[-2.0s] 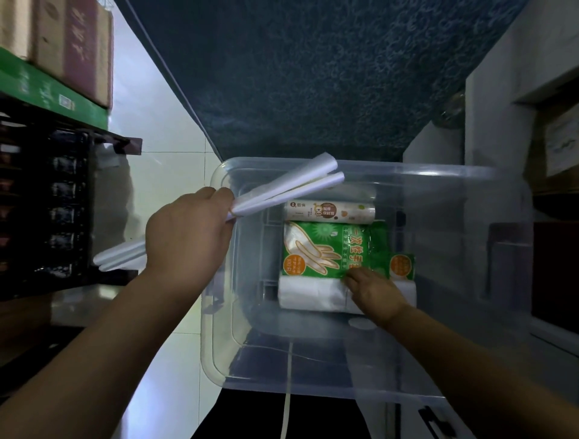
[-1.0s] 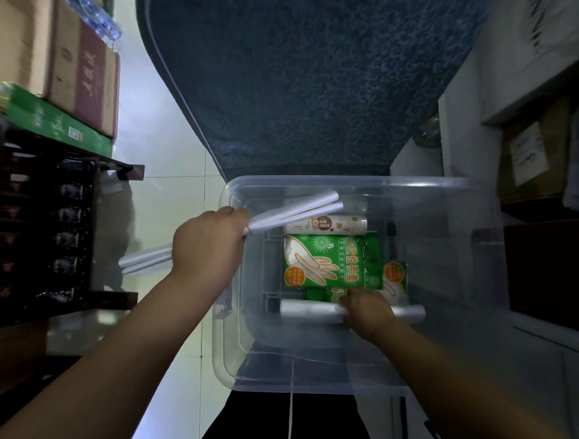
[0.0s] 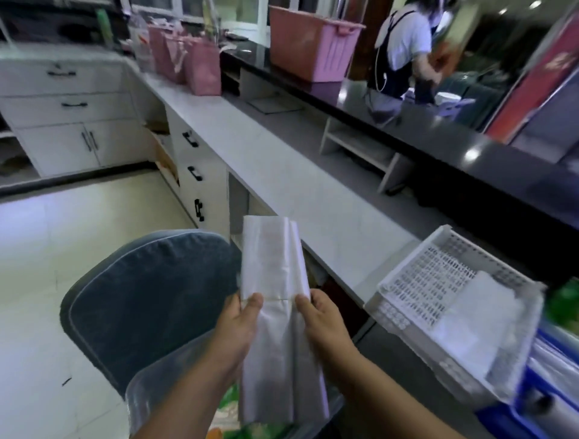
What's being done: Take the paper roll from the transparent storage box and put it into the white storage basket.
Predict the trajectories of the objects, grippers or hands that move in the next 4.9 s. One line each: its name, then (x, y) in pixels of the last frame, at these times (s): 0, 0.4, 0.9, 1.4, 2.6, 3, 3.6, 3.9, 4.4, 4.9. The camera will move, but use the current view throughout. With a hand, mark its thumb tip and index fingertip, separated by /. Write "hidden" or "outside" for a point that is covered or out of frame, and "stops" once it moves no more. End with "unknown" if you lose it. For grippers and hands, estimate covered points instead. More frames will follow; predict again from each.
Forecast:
white folded paper roll: (261, 310) (360, 292) (439, 272) (425, 273) (431, 272) stops
white folded paper roll: (297, 312) (407, 311) (517, 303) (520, 310) (435, 271) (458, 300) (457, 290) stops
loose stack of white bags: (479, 321) (479, 321) (479, 321) (479, 321) (494, 318) (511, 321) (498, 320) (495, 324) (478, 323) (489, 318)
left hand: (258, 291)/(260, 289) (372, 272)/(375, 277) (461, 251)/(450, 253) (459, 286)/(457, 260) (448, 260)/(439, 259) (463, 292)/(463, 280) (483, 292)/(470, 301) (475, 311)/(468, 307) (442, 310)/(439, 307) (366, 301)/(364, 308)
right hand: (297, 293)/(292, 303) (419, 288)/(413, 301) (546, 281)/(540, 285) (544, 287)/(550, 286) (478, 325)/(474, 314) (499, 325)/(498, 316) (502, 315)/(486, 291) (482, 300)/(485, 278) (488, 284)/(485, 272) (428, 278)/(416, 268)

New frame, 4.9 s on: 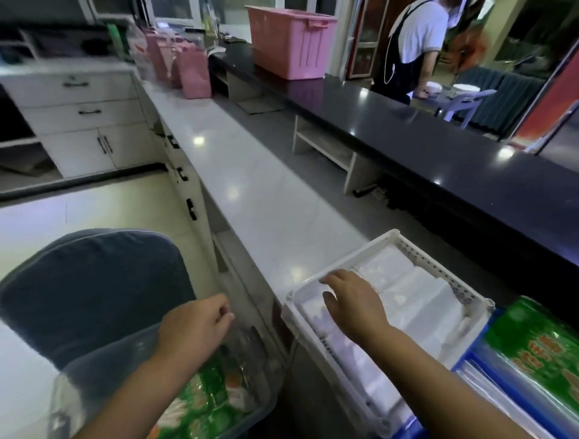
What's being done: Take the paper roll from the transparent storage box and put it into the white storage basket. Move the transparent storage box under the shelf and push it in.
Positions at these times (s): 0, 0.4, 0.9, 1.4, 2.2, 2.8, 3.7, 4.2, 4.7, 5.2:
transparent storage box: (176, 389) (176, 389) (149, 418) (169, 410) (167, 422) outside outside hidden hidden outside
left hand: (234, 310)/(227, 317) (66, 353)/(59, 362) (29, 393)/(31, 399) (66, 359)/(71, 357) (144, 337)/(142, 334) outside unknown
right hand: (324, 288)/(317, 275) (186, 319)/(189, 311) (165, 403)/(169, 405) (184, 427)/outside outside outside unknown

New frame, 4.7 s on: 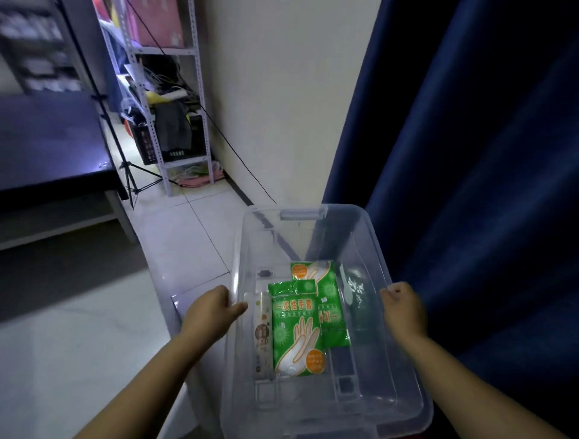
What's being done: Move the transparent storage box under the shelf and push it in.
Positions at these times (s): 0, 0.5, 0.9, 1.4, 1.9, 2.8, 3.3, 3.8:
transparent storage box: (317, 324) (287, 237) (245, 191) (210, 155) (178, 126) (73, 105) (6, 93) outside
left hand: (245, 301)/(227, 308) (228, 240)/(220, 244) (193, 196)/(188, 198) (167, 159)/(164, 161) (139, 133)/(140, 133) (31, 116)/(32, 117) outside outside
right hand: (385, 292)/(387, 299) (324, 207)/(325, 210) (277, 164)/(280, 167) (238, 135)/(241, 137) (193, 108)/(196, 109) (93, 88)/(95, 89) (23, 79)/(27, 81) outside

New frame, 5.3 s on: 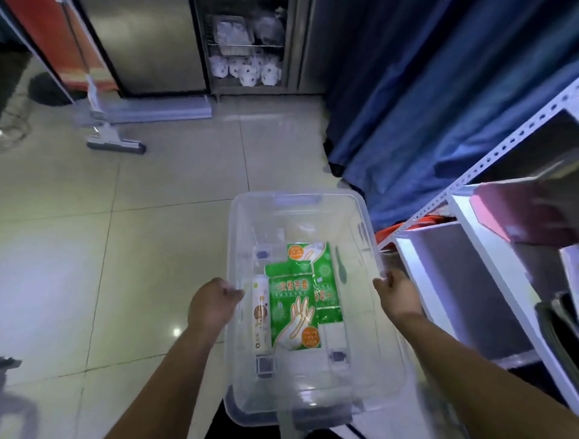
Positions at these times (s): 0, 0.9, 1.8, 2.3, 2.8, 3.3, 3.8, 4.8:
transparent storage box: (309, 303) (329, 274) (333, 275) stops
transparent box lid: hidden hidden hidden (500, 326) (493, 340) (447, 278) (373, 258) (336, 270)
left hand: (241, 288)/(235, 294) (295, 272)/(291, 276) (311, 278)/(306, 269) (378, 261)/(382, 256) (388, 282)/(393, 279) (382, 267)/(390, 262) (344, 264)/(361, 267) (307, 288)/(309, 289)
right hand: (377, 279)/(381, 277) (366, 272)/(368, 268) (377, 279)/(376, 274) (466, 316)/(466, 310) (525, 342)/(511, 348) (428, 306)/(439, 313) (357, 294)/(367, 291) (341, 322)/(342, 330)

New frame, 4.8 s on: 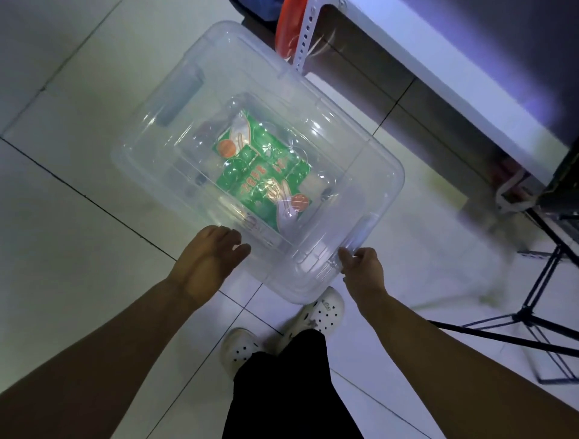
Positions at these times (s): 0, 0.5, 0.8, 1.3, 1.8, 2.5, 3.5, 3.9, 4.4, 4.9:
transparent storage box: (261, 172) (285, 159) (297, 155) (299, 157) (306, 162) (307, 171) (559, 111) outside outside outside
transparent box lid: (261, 161) (287, 150) (302, 148) (304, 148) (309, 151) (314, 163) outside outside outside outside
left hand: (234, 251)/(237, 249) (261, 258)/(277, 245) (259, 243)/(272, 223) (229, 184)/(218, 154) (201, 126)/(172, 125) (197, 133)/(187, 131) outside outside outside outside
right hand: (339, 247)/(348, 256) (380, 205)/(389, 216) (396, 193)/(402, 200) (394, 195)/(406, 203) (400, 196)/(411, 197) (402, 202)/(409, 200) outside outside outside outside

